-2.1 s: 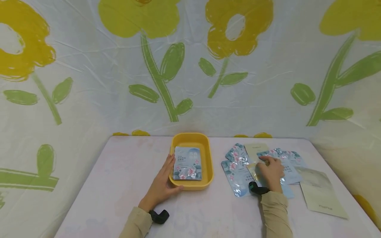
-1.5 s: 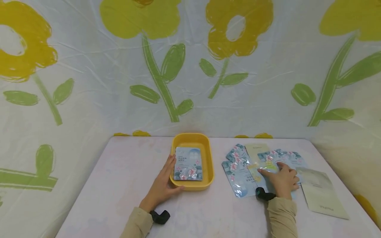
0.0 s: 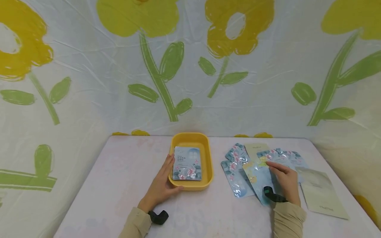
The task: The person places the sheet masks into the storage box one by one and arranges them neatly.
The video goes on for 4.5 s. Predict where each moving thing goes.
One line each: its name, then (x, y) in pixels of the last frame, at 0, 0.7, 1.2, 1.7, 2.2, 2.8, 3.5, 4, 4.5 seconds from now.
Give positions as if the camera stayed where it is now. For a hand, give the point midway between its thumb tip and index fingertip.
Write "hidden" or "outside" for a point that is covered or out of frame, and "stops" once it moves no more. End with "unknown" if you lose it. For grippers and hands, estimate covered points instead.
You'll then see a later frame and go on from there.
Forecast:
light blue and yellow sheet mask packet: (264, 180) (247, 168) (237, 167) (232, 160) (221, 155) (201, 153) (188, 161) (186, 162) (186, 163)
right hand: (276, 164) (263, 161) (253, 163) (250, 159) (239, 159) (220, 156) (204, 159) (199, 158) (194, 168)

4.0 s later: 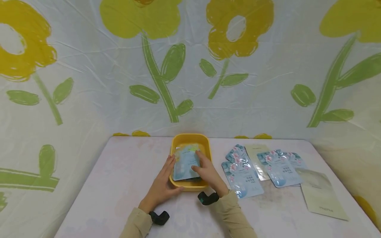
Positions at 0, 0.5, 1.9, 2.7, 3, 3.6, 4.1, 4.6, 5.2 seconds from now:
blue floral sheet mask packet: (242, 178) (242, 178) (242, 178) (242, 178) (242, 178) (242, 178) (244, 177) (248, 171) (249, 167)
right hand: (200, 159) (194, 169) (194, 158) (238, 148) (251, 156) (249, 166) (257, 166) (270, 163) (267, 163)

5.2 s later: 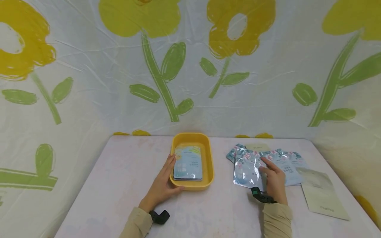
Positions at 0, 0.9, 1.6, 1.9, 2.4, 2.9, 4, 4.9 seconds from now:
blue floral sheet mask packet: (249, 169) (252, 157) (249, 155) (248, 154) (242, 154) (232, 155) (215, 155) (203, 153)
right hand: (268, 163) (272, 161) (269, 161) (268, 161) (261, 160) (252, 159) (234, 157) (219, 151)

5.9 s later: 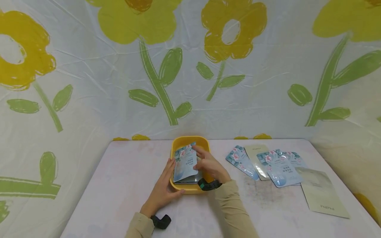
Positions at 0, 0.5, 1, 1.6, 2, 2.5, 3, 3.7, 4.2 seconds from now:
right hand: (199, 157) (201, 152) (204, 151) (229, 150) (255, 150) (297, 154) (321, 170) (316, 178) (323, 184)

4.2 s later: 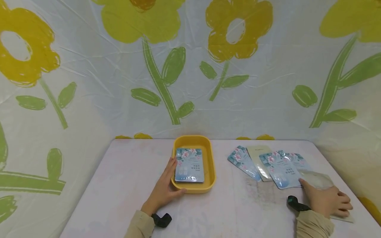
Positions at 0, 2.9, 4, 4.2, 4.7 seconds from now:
beige sheet mask packet: (326, 194) (295, 168) (266, 158) (258, 158) (247, 158)
right hand: (326, 187) (315, 171) (286, 164) (278, 164) (264, 164)

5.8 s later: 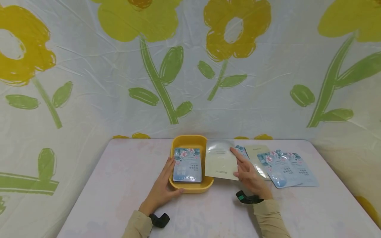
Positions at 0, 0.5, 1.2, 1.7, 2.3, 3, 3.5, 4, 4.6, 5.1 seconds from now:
beige sheet mask packet: (221, 159) (212, 162) (198, 163) (190, 163) (188, 164) stops
right hand: (240, 162) (230, 161) (213, 159) (204, 159) (202, 156) (214, 151) (241, 148) (271, 151) (296, 164) (288, 169)

